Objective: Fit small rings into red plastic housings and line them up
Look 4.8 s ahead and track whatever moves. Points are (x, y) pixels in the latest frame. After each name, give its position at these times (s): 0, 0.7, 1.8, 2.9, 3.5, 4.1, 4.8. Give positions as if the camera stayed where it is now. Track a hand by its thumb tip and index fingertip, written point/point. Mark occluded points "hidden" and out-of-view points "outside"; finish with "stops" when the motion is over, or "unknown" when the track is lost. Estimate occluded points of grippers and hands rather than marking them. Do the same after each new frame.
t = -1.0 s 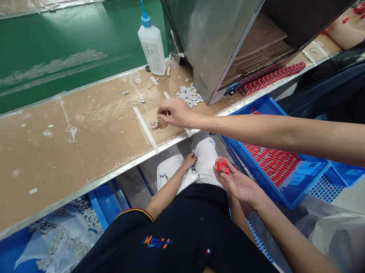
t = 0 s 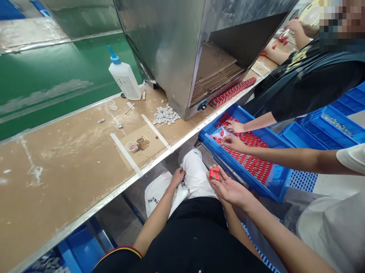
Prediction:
red plastic housing: (214, 174) (214, 174) (214, 174) (214, 174) (214, 174) (212, 178) (200, 171)
left hand: (187, 169)/(185, 170) (187, 169)/(185, 170) (185, 170)/(185, 172) (187, 169)/(185, 172) (186, 170)/(186, 171) (211, 183)/(212, 169) (202, 168)/(200, 159)
right hand: (215, 174)/(209, 173) (228, 168)/(220, 163) (238, 165)/(228, 169) (242, 165)/(237, 160) (217, 175)/(218, 168) (212, 174)/(211, 170) (246, 169)/(252, 172)

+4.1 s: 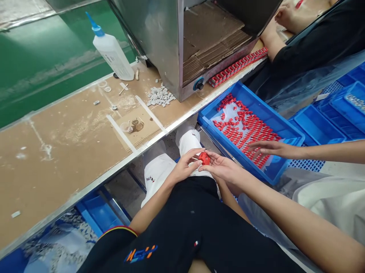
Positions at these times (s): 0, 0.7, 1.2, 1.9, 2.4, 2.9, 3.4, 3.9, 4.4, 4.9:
red plastic housing: (204, 159) (190, 150) (44, 156) (48, 142) stops
red plastic housing: hidden hidden (224, 101) (191, 127) (158, 168) (146, 145) (158, 160) (147, 157) (144, 155) (114, 160)
small red plastic panel: hidden hidden hidden hidden hidden hidden (165, 156) (150, 153) (147, 151) (165, 111)
left hand: (200, 162)/(203, 150) (188, 146)/(190, 139) (52, 149)/(50, 143) (148, 161)/(145, 147) (157, 172)/(159, 162) (140, 151)/(149, 142) (165, 169)/(157, 151) (155, 164)/(148, 148) (147, 161)/(143, 149) (100, 164)/(118, 153)
right hand: (205, 155)/(205, 152) (238, 150)/(243, 152) (216, 99)/(214, 100) (189, 126)/(188, 121) (200, 132)/(198, 133) unknown

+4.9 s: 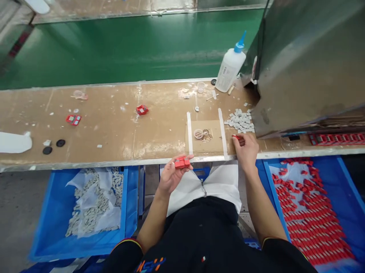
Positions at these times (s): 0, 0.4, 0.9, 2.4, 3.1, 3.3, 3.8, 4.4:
red plastic housing: (182, 163) (187, 148) (187, 148) (191, 148) stops
small red plastic panel: (241, 140) (235, 134) stops
thin wooden applicator stick: hidden hidden (201, 132) (200, 140) (197, 145) stops
left hand: (174, 163)/(185, 156) (191, 154)/(191, 146) (192, 153)/(192, 146) (197, 152)/(196, 147) stops
right hand: (234, 137)/(234, 137) (216, 136)/(217, 132) (199, 133)/(197, 133) (206, 140)/(203, 138) (198, 146)/(195, 146) stops

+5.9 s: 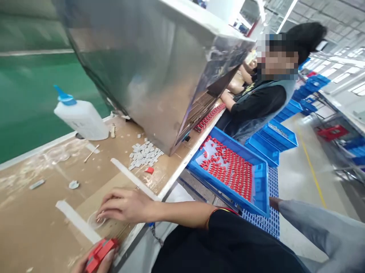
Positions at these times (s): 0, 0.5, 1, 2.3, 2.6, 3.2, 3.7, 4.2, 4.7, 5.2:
red plastic housing: (99, 259) (99, 259) (99, 258) hidden hidden (102, 256) (101, 253) (102, 253) (107, 250) (105, 251)
thin wooden applicator stick: (94, 222) (95, 222) (95, 221) hidden hidden (98, 217) (96, 248) (98, 252) (95, 258) (93, 224)
right hand: (92, 219)/(94, 216) (90, 225)/(92, 227) (97, 217)/(96, 223) (94, 216)/(87, 224) (95, 218)/(92, 220) (100, 213)/(100, 217) (104, 237)/(95, 251) (99, 247)/(93, 260) (99, 249)/(93, 261) (91, 222)/(94, 226)

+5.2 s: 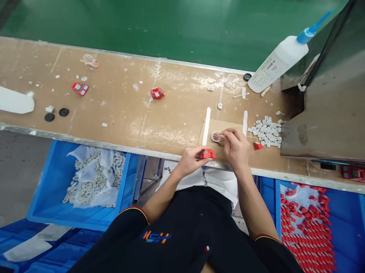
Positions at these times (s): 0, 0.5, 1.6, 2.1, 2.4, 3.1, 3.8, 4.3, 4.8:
thin wooden applicator stick: (220, 136) (222, 136) (217, 155) (217, 156) (218, 157) (223, 142) (222, 138) (218, 154) (217, 155)
right hand: (223, 134)/(217, 137) (228, 134)/(223, 138) (218, 155)/(212, 156) (219, 156)/(215, 158) (219, 156)/(215, 159) (226, 143)/(221, 147) (228, 137)/(223, 141) (221, 152)/(218, 157) (220, 153)/(216, 157)

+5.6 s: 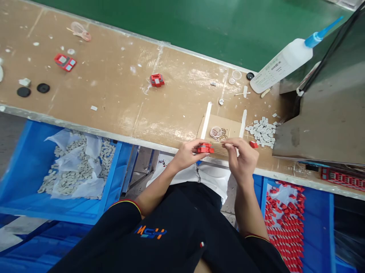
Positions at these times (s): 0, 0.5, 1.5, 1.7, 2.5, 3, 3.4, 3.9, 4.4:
red plastic housing: (205, 149) (203, 149) (214, 168) (213, 171) (212, 176) (213, 173) (213, 172) (207, 177) (214, 183)
small red plastic panel: (253, 144) (245, 154) (225, 177) (222, 174) (219, 173) (218, 172) (218, 171) hidden hidden
left hand: (209, 154)/(210, 146) (208, 155)/(206, 146) (208, 173)/(214, 159) (210, 179)/(215, 160) (213, 184)/(221, 167) (215, 176)/(222, 165) (217, 179)/(222, 162) (209, 178)/(211, 169) (215, 197)/(221, 174)
right hand: (226, 142)/(221, 145) (246, 137)/(247, 130) (227, 182)/(228, 174) (224, 179)/(223, 172) (218, 179)/(219, 177) (217, 177)/(216, 177) (215, 177)/(219, 177) (206, 178)/(220, 173) (219, 182)/(225, 181)

